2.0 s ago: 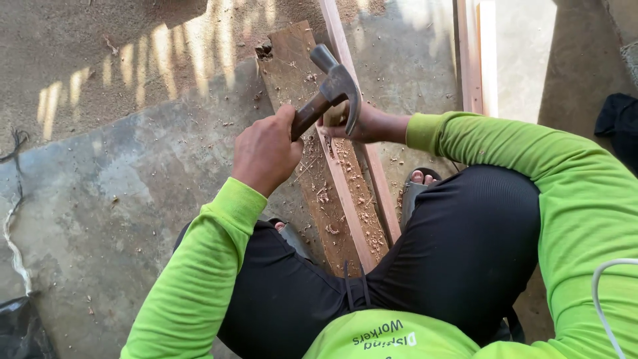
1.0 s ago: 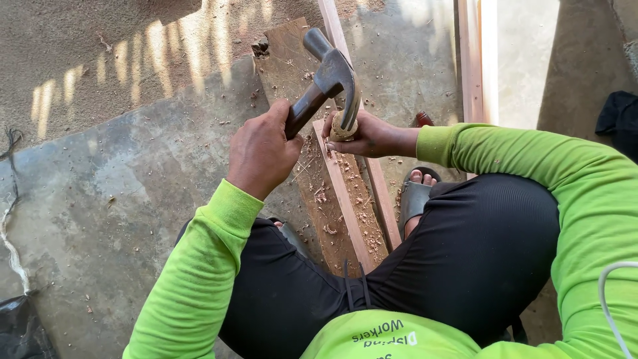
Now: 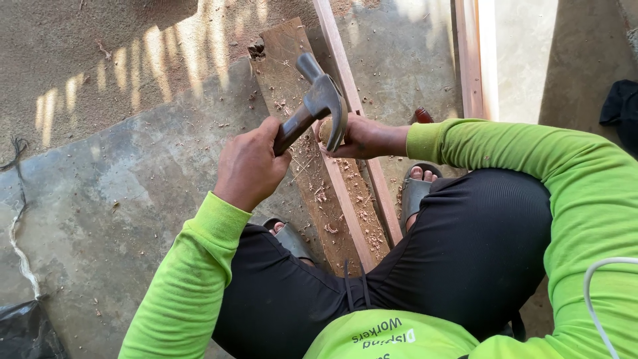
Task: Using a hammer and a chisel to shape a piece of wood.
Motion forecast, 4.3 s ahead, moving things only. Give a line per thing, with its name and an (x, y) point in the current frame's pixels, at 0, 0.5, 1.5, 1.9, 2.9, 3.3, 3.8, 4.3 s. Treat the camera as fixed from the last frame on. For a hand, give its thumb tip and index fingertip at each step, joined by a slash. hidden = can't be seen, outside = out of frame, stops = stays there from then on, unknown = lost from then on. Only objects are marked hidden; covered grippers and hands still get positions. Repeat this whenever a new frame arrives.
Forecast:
claw hammer: (300, 120) (301, 131) (298, 109) (297, 116) (300, 140) (300, 138) (303, 143) (284, 107)
chisel with wooden handle: (327, 134) (327, 139) (318, 136) (323, 135) (329, 145) (330, 144) (319, 135) (309, 127)
left hand: (287, 152)/(275, 141) (290, 155)/(280, 146) (285, 141)/(274, 129) (285, 148)/(274, 133) (286, 163)/(276, 153) (287, 157)/(278, 147) (287, 157)/(281, 148) (272, 139)/(261, 128)
right hand: (323, 153)/(324, 144) (327, 154)/(321, 139) (313, 156)/(315, 145) (320, 154)/(335, 145) (331, 159)/(333, 148) (327, 155)/(316, 134) (322, 155)/(321, 146) (302, 152)/(311, 141)

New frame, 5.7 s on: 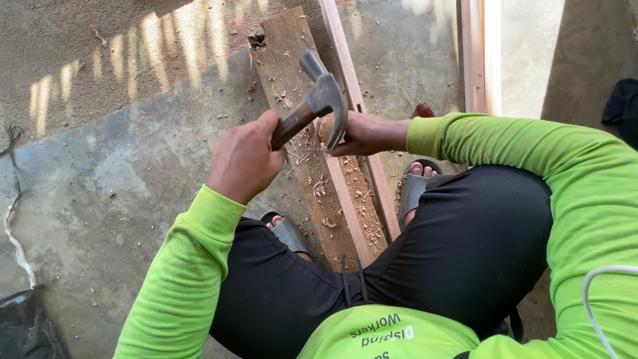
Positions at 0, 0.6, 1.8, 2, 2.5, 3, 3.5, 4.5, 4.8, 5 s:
claw hammer: (297, 120) (302, 140) (298, 111) (295, 111) (300, 115) (301, 115) (302, 119) (305, 122) (308, 127) (308, 135)
chisel with wooden handle: (327, 132) hidden (331, 114) (329, 117) (333, 123) (332, 124) (334, 125) (336, 127) (337, 131) (350, 124)
left hand: (280, 145)/(272, 136) (284, 157)/(277, 147) (285, 142)/(275, 128) (285, 143)/(273, 127) (285, 143)/(276, 131) (287, 146)/(278, 132) (287, 148)/(278, 136) (289, 150)/(278, 138) (293, 152)/(284, 142) (291, 151)/(286, 139)
right hand: (324, 152)/(328, 143) (326, 155)/(324, 142) (325, 127)/(324, 121) (322, 137)/(326, 129) (324, 145)/(324, 135) (321, 144)/(323, 135) (324, 143)/(322, 133) (326, 144)/(325, 133) (328, 146)/(326, 133) (327, 147)/(319, 134)

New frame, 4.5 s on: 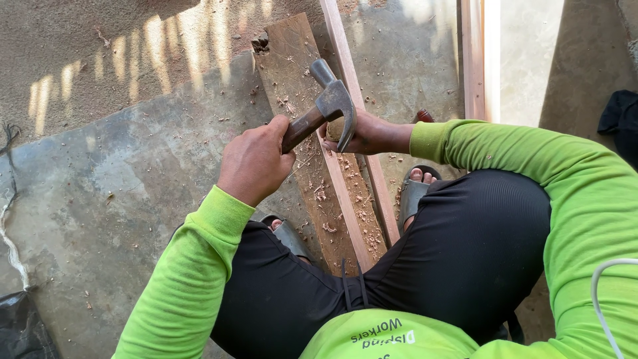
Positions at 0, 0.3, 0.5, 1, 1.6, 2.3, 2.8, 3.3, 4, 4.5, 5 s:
claw hammer: (306, 125) (309, 129) (309, 138) (316, 143) (275, 80) (270, 120) (231, 142) (227, 139) (257, 149) (255, 162) (251, 160)
chisel with wooden handle: (335, 131) (336, 135) (349, 129) (378, 114) (410, 98) (407, 154) stops
narrow chisel with red handle: (424, 117) (424, 117) (424, 117) (424, 117) (426, 113) (427, 110) (416, 80) hidden hidden hidden hidden
left hand: (290, 152)/(280, 140) (294, 154)/(285, 144) (292, 153)/(287, 141) (297, 155)/(295, 145) (273, 114)/(261, 106) (266, 154)/(257, 140) (232, 177)/(217, 175) (245, 180)/(228, 178) (263, 190)/(250, 180) (256, 200)/(242, 196) (253, 197)/(237, 194)
right hand: (326, 147)/(325, 136) (327, 149)/(326, 137) (326, 150)/(318, 137) (330, 154)/(320, 142) (389, 85)/(407, 77) (415, 120)/(431, 105) (403, 85)/(414, 62) (272, 97)/(261, 72) (278, 128)/(274, 123) (278, 99)/(273, 94) (283, 74)/(272, 91)

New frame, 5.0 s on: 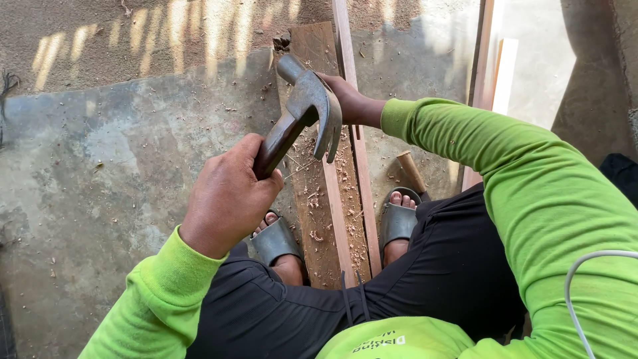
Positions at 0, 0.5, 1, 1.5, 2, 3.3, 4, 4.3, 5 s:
claw hammer: (284, 135) (279, 101) (289, 96) (282, 90) (286, 73) (286, 79) (275, 60) (301, 75) (289, 80)
narrow chisel with red handle: hidden (314, 107) (318, 109) (318, 105) (320, 94) (322, 102) (331, 92) (328, 96) (318, 97)
left hand: (278, 173)/(262, 166) (268, 136)/(255, 129) (275, 125)/(267, 113) (271, 121)/(260, 108) (273, 97)/(270, 88) (268, 95)/(275, 88) (273, 97)/(270, 70) (287, 103)/(289, 82) (273, 112)/(274, 93)
right hand: (316, 72)/(301, 87) (304, 126)/(315, 114) (304, 127)/(322, 118) (308, 121)/(318, 111) (306, 106)/(315, 90) (309, 113)/(314, 98) (315, 87)/(314, 73) (316, 83)/(316, 80) (311, 105)/(310, 87)

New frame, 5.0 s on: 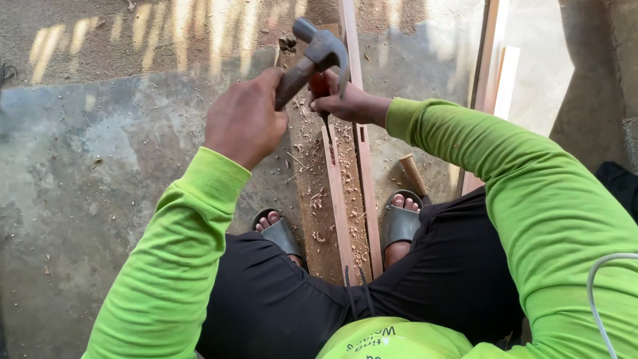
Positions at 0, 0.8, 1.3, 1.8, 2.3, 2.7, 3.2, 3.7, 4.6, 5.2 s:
claw hammer: (294, 80) (295, 63) (290, 62) (285, 54) (278, 73) (259, 44) (270, 78) (270, 75) (278, 58) (279, 73)
narrow chisel with red handle: (321, 98) (319, 101) (319, 96) (320, 98) (320, 111) (323, 103) (322, 101) (317, 104) (320, 102) (322, 107)
left hand: (277, 111)/(279, 93) (283, 83)/(286, 73) (272, 79)/(279, 70) (272, 73)/(273, 62) (263, 83)/(268, 82) (252, 70)/(241, 51) (263, 101)/(255, 83) (261, 97)/(258, 80) (262, 69)/(267, 63) (263, 79)/(271, 69)
right hand: (312, 106)/(312, 88) (308, 111)/(308, 91) (308, 105)/(309, 92) (312, 107)/(308, 84) (310, 121)/(310, 105) (315, 109)/(310, 89) (312, 111)/(308, 89) (308, 113)/(305, 94) (311, 111)/(312, 95) (312, 108)/(314, 94)

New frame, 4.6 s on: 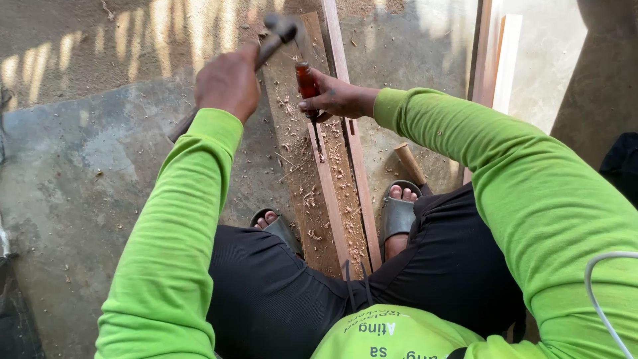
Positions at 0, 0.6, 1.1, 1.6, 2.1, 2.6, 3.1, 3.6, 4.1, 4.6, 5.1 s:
claw hammer: (261, 56) (264, 71) (261, 70) (261, 57) (264, 83) (264, 90) (254, 70) (219, 92) (210, 109) (210, 118) (206, 124)
narrow chisel with red handle: (310, 98) (313, 102) (311, 99) (312, 103) (312, 105) (312, 110) (307, 108) (314, 131) (319, 150) (321, 154) (314, 147)
left hand: (246, 69)/(250, 62) (249, 79)/(256, 68) (251, 75)/(254, 64) (249, 72)/(251, 68) (253, 86)/(255, 80) (260, 95)/(257, 93) (240, 75)/(248, 60) (204, 106)/(211, 93) (200, 120)/(206, 109) (200, 129)/(205, 119) (198, 134)/(204, 124)
right hand: (301, 107)/(301, 91) (303, 104)/(305, 89) (303, 108)/(302, 90) (305, 112)/(302, 85) (301, 110)/(302, 95) (302, 112)/(303, 98) (300, 115)/(297, 97) (316, 149)/(310, 137) (328, 157)/(328, 154) (328, 162)/(325, 156) (316, 154)/(317, 155)

